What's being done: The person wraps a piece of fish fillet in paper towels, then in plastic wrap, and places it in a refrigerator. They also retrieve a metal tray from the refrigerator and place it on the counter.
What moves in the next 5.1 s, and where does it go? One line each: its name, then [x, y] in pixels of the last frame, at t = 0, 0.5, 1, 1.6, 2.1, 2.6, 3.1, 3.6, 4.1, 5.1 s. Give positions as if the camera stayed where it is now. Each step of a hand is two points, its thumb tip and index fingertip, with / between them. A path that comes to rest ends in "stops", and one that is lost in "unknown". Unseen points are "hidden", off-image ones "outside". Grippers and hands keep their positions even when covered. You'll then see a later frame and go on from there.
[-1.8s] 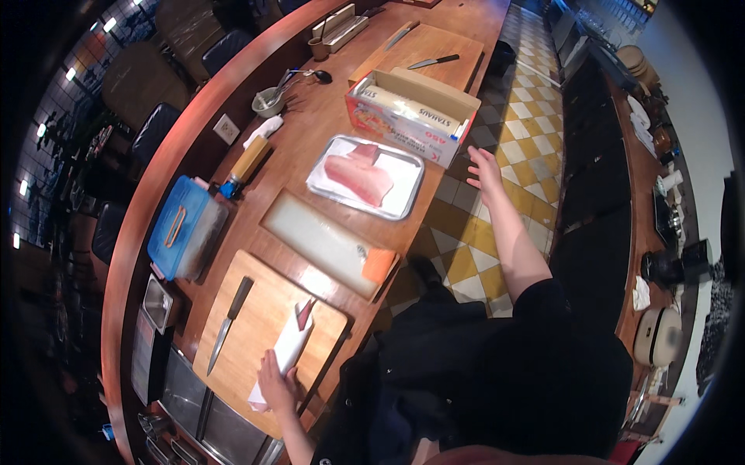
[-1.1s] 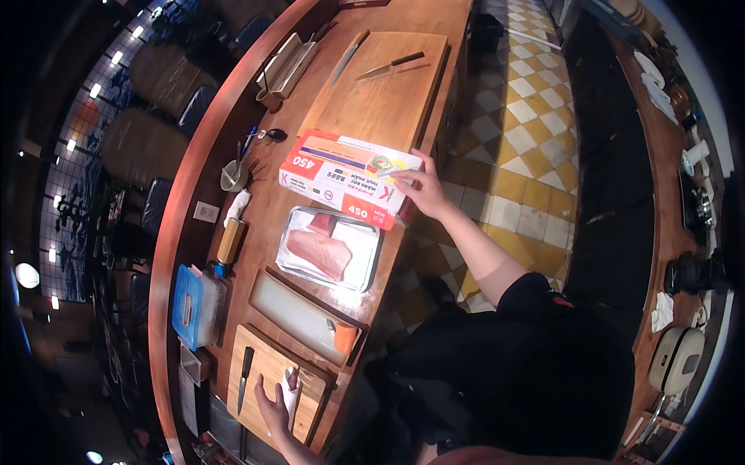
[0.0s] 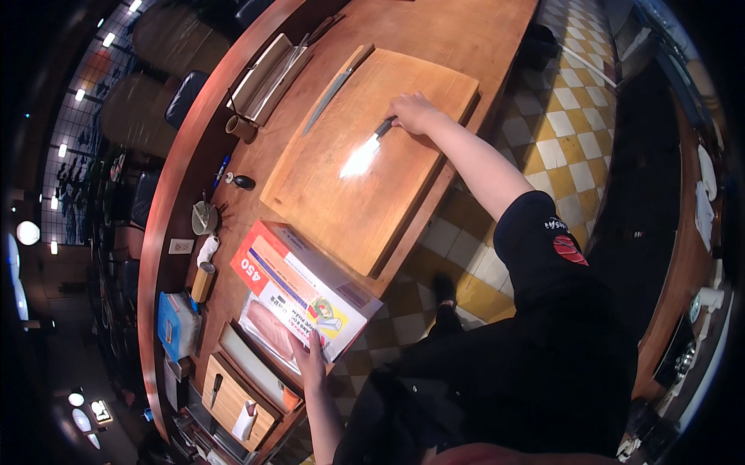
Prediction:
red and white plastic wrap box: [303, 291] [306, 293] [307, 293] [309, 276] stops
small black-handled knife: [375, 139] [346, 109] [366, 134] hidden hidden hidden hidden hidden hidden hidden
long green and white plastic wrap box: hidden hidden hidden hidden hidden hidden hidden hidden [467, 452] [444, 443]
black cloth curtain: hidden hidden hidden [518, 431] [498, 427] [532, 436] [497, 435] stops
left hand: [313, 334]/[292, 321] [313, 340]/[292, 328] [302, 326]/[276, 312] [404, 401]/[395, 398] [484, 445]/[494, 436] [531, 460]/[543, 449] outside [466, 455]/[471, 452] [467, 450]/[468, 446] [415, 438]/[419, 430]
right hand: [394, 125]/[388, 121] [366, 77]/[353, 72] [510, 363]/[513, 360] [489, 464]/[487, 464] [469, 458]/[464, 451] outside outside outside outside outside/[453, 461]

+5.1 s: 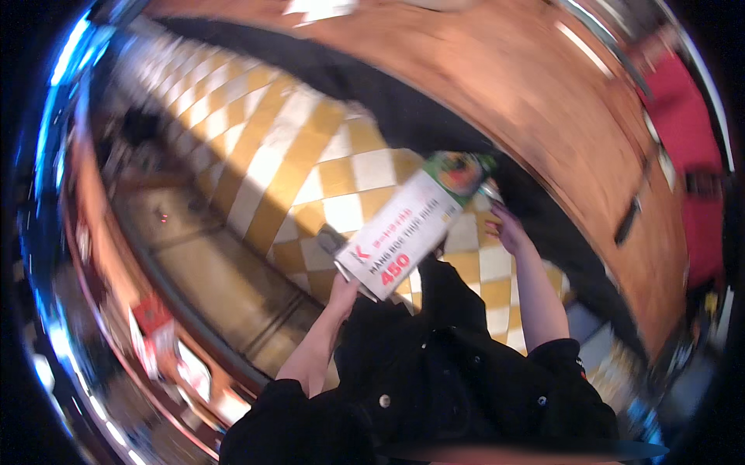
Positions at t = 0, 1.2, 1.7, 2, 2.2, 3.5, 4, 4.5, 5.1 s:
long green and white plastic wrap box: [413, 223] outside outside outside outside stops
left hand: [366, 275]/[365, 265] outside outside outside outside outside outside outside outside
right hand: [495, 207]/[492, 202] outside outside outside outside outside outside outside outside

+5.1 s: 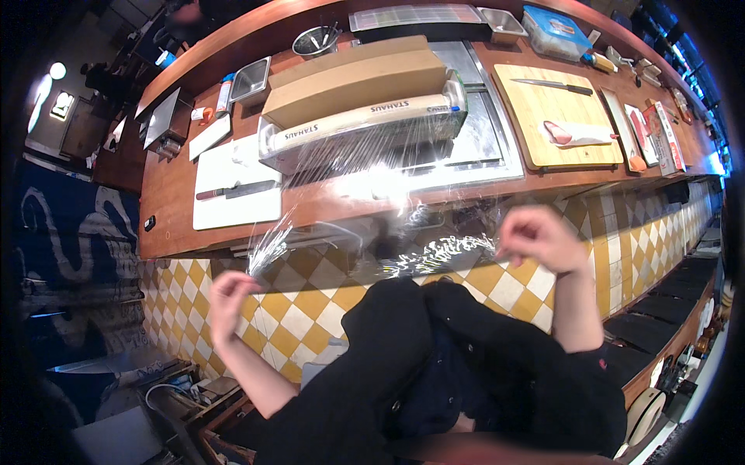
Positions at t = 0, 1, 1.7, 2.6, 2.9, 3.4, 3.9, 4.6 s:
paper-wrapped fish fillet: [580, 134] [580, 134] [585, 132] [587, 139] [527, 142] [392, 185] [364, 182] [363, 187]
sheet of clear plastic wrap: [375, 215] [374, 172] [374, 172] [374, 172] [374, 172] [374, 172] [372, 212] [364, 214]
left hand: [249, 280]/[250, 279] [350, 271]/[344, 281] [573, 141]/[560, 127] [569, 158]/[567, 140] [506, 184]/[497, 164] [378, 210]/[375, 195] [320, 226]/[311, 221] [301, 226]/[298, 230]
right hand: [508, 238]/[508, 243] [540, 223]/[542, 213] [576, 164]/[565, 159] [572, 143]/[562, 138] [503, 171]/[496, 159] [400, 188]/[397, 181] [382, 179]/[379, 176] [379, 186]/[377, 183]

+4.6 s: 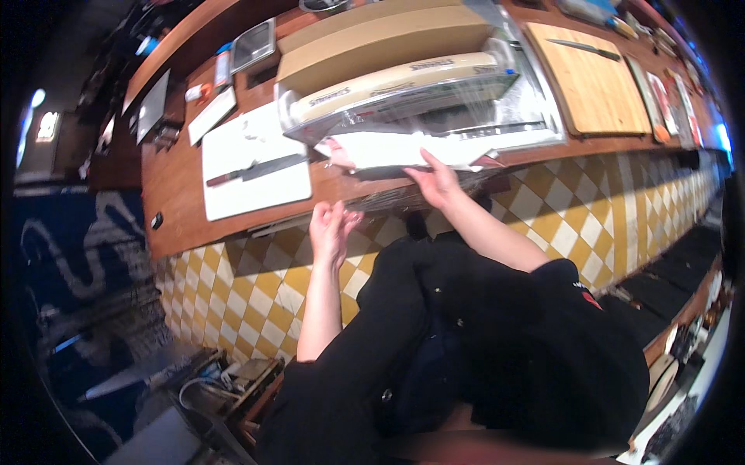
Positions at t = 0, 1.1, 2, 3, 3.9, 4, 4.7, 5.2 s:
paper-wrapped fish fillet: [404, 152] [417, 155] [415, 138] [418, 144] [424, 140] [425, 139] [404, 142] [400, 141]
sheet of clear plastic wrap: [402, 180] [408, 171] [418, 156] [446, 162] [428, 127] [429, 125] [406, 130] [400, 129]
left hand: [340, 203]/[337, 207] [385, 174]/[396, 148] [380, 157]/[380, 140] [380, 162]/[383, 143] [384, 151]/[385, 134] [385, 150]/[384, 135] [384, 151]/[386, 138] [388, 142]/[391, 134]
right hand: [422, 151]/[417, 146] [441, 199]/[449, 182] [463, 177]/[464, 183] [529, 189]/[526, 189] [492, 111]/[506, 124] [489, 109]/[507, 120] [434, 118]/[439, 116] [414, 121]/[428, 106]

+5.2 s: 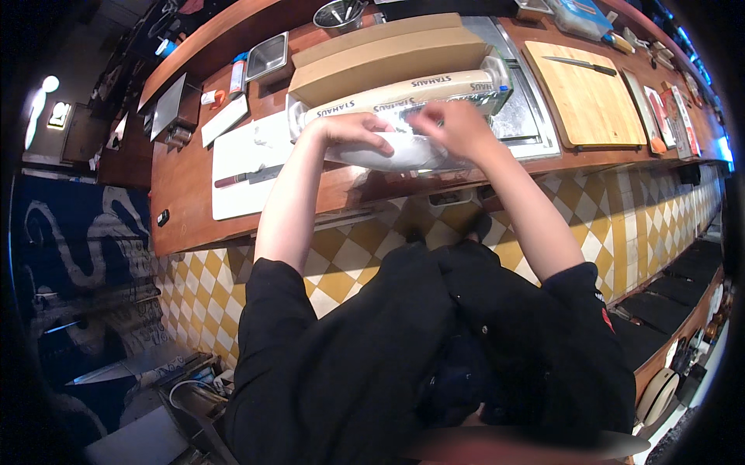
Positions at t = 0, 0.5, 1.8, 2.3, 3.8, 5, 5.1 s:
paper-wrapped fish fillet: [398, 150] [407, 147] [411, 107] [428, 74] [431, 161] [402, 62] [401, 54]
sheet of clear plastic wrap: [400, 142] [412, 142] [411, 107] [428, 74] [429, 154] [402, 62] [401, 54]
left hand: [387, 151]/[391, 144] [391, 166]/[399, 124] [380, 114]/[402, 79] [385, 89]/[405, 66] [414, 175]/[410, 150] [376, 81]/[373, 60] [379, 76]/[380, 52]
right hand: [411, 131]/[426, 118] [429, 157]/[417, 137] [395, 161]/[406, 155] [388, 101]/[395, 113] [437, 159]/[428, 157] [402, 95]/[402, 112] [398, 94]/[394, 112]

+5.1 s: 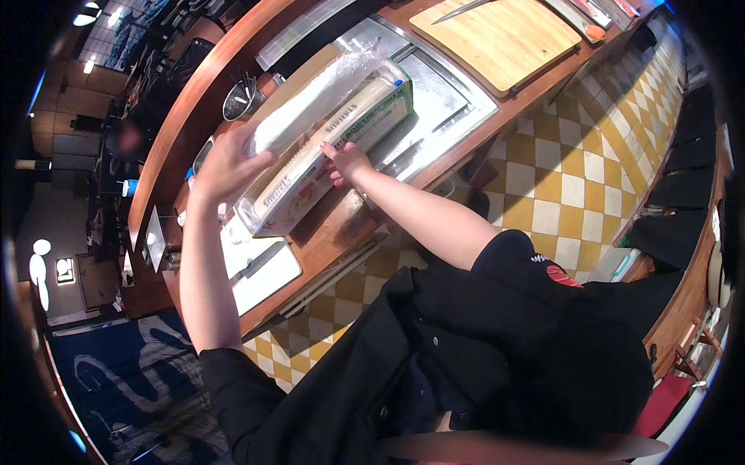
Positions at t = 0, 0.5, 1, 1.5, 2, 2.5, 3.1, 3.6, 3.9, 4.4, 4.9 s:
paper-wrapped fish fillet: [283, 124] [373, 189] [362, 194] [362, 188] [345, 193] [312, 179] [272, 134] [497, 89] [652, 150] [673, 175] [668, 173]
sheet of clear plastic wrap: [283, 124] [373, 189] [362, 194] [362, 188] [345, 193] [312, 179] [272, 134] [497, 89] [652, 150] [673, 175] [668, 173]
left hand: [272, 158]/[267, 131] [354, 209]/[352, 208] [354, 189]/[347, 184] [387, 99]/[390, 91] [256, 255]/[245, 246] [309, 221]/[305, 201] [184, 230]/[196, 166] [241, 50]/[213, 28] [546, 25]/[570, 21] [673, 110]/[659, 104] [677, 115]/[670, 106]
right hand: [319, 145]/[329, 159] [402, 158]/[361, 164] [377, 156]/[354, 164] [367, 158]/[356, 166] [348, 155]/[345, 161] [317, 134]/[320, 140] [303, 62]/[295, 49] [622, 131]/[589, 99] [694, 189]/[686, 201] [689, 220]/[681, 205] [666, 208]/[657, 199]

